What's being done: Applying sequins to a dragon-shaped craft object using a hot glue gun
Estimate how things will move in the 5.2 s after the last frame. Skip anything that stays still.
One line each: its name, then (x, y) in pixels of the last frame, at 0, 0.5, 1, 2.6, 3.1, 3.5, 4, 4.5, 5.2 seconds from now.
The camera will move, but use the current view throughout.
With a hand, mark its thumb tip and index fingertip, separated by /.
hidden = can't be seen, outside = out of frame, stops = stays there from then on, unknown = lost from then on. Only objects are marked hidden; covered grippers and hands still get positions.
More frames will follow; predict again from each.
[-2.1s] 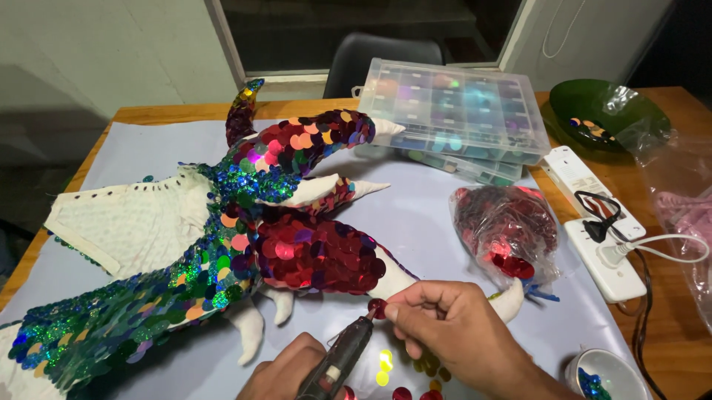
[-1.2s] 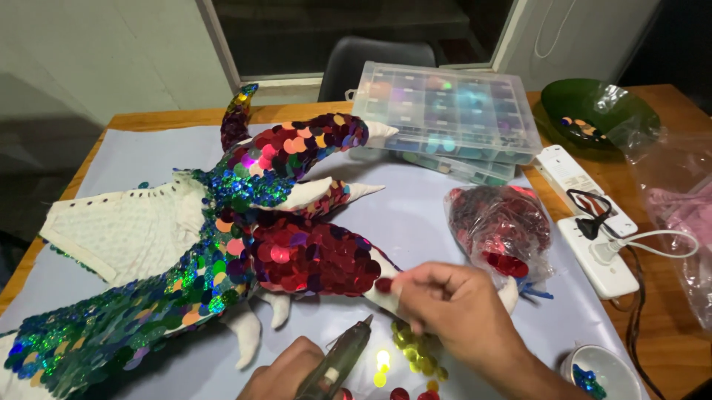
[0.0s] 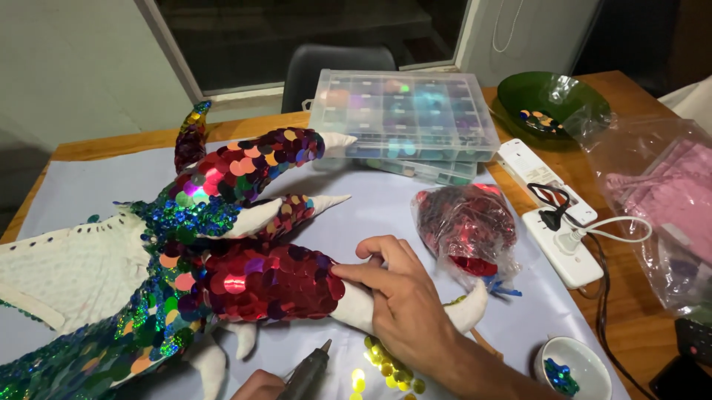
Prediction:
black hot glue gun: (297, 390) (287, 396) outside (275, 388) outside outside outside outside outside
purple sequin: hidden hidden hidden hidden outside outside outside outside (338, 359)
right hand: (380, 283)/(331, 270) (380, 284)/(335, 272) (388, 299)/(353, 274) outside (334, 399)/outside outside/(321, 394) outside outside (354, 369)/(348, 370)

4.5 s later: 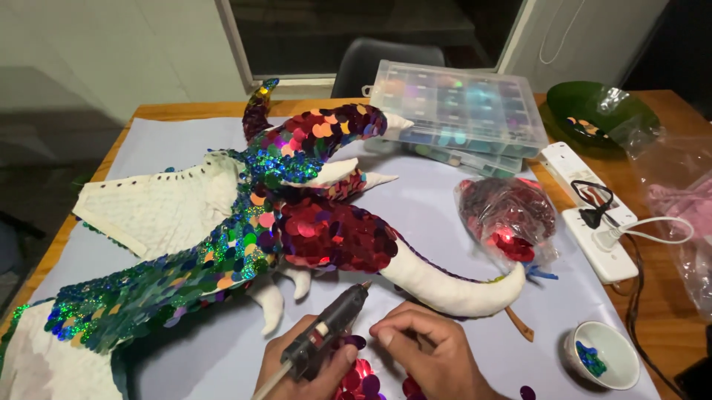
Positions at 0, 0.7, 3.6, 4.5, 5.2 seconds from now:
black hot glue gun: (326, 331) (348, 350) (343, 347) (346, 340) (334, 339)
purple sequin: (355, 342) (389, 298) hidden (398, 273) (403, 234)
left hand: (355, 347)/(349, 340) (366, 367)/(359, 352) (365, 361)/(357, 343) (365, 352)/(356, 348) (331, 352)/(338, 340)
right hand: (381, 332)/(372, 336) (403, 308)/(398, 307) unknown

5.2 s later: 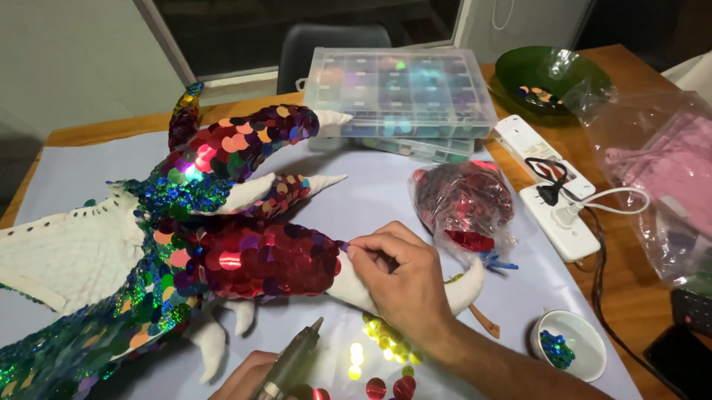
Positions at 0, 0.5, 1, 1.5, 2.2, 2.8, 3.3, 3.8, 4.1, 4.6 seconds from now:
black hot glue gun: (287, 368) (289, 368) (286, 366) (286, 365) (275, 366) (272, 391) (284, 398) outside stops
red sequin: hidden hidden hidden hidden hidden (371, 399) (371, 399) outside outside outside
left hand: (282, 385)/(294, 366) (284, 383)/(298, 370) (285, 382)/(295, 367) (294, 386)/(299, 365) (297, 381)/(293, 373) outside/(285, 381) outside/(297, 387) outside/(296, 398) stops
right hand: (351, 250)/(347, 248) (349, 255)/(343, 245) (378, 265)/(336, 247) (384, 267)/(336, 251) (387, 267)/(343, 246) (372, 383)/(366, 379) outside/(373, 387) outside outside outside

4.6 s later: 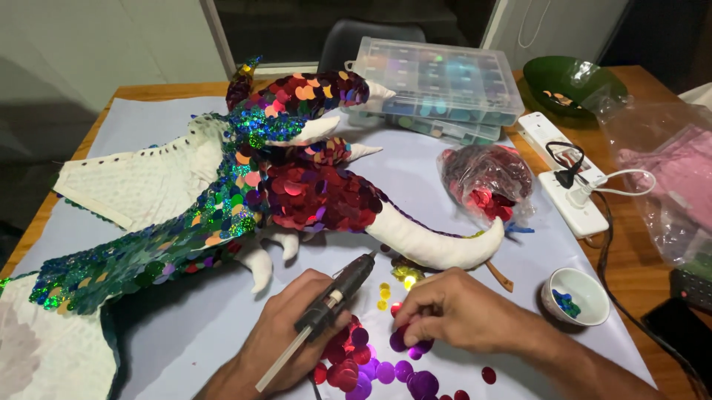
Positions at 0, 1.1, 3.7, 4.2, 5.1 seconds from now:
black hot glue gun: (336, 297) (342, 307) (369, 300) (327, 290) (337, 297)
red sequin: (398, 311) (400, 266) hidden (392, 299) (398, 262)
left hand: (347, 314)/(342, 297) (354, 327)/(350, 304) (343, 320)/(349, 279) (340, 307)/(340, 295) (350, 314)/(344, 317)
right hand: (399, 337)/(394, 329) (404, 276)/(393, 270) (350, 380)/(336, 395) (395, 308)/(389, 278) (404, 271)/(400, 273)

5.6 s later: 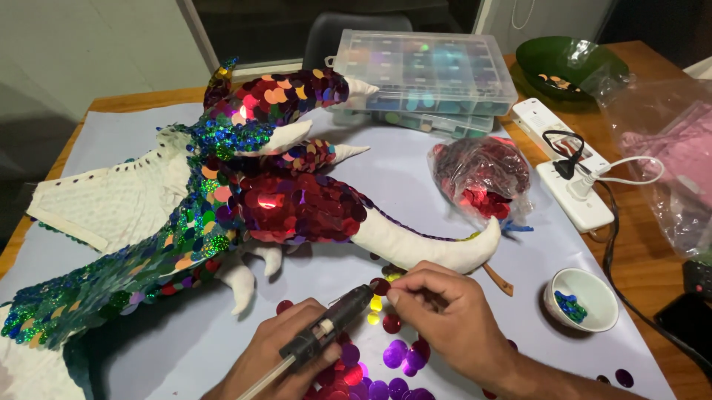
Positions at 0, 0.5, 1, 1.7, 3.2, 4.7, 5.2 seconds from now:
black hot glue gun: (327, 327) (328, 327) (331, 328) (312, 315) (320, 315) (303, 310) (305, 309)
red sequin: (379, 287) (379, 288) (382, 286) (375, 205) (369, 205) stops
left hand: (343, 344)/(337, 339) (342, 347)/(330, 342) (344, 348)/(327, 349) (332, 332)/(325, 324) (330, 326)/(332, 320) (314, 332)/(316, 309) (320, 328)/(316, 314)
right hand: (391, 294)/(387, 300) (390, 295)/(386, 300) (394, 291)/(391, 299) (387, 210)/(387, 207) (411, 223)/(376, 201) (373, 254)/(369, 204) (374, 251)/(370, 205)

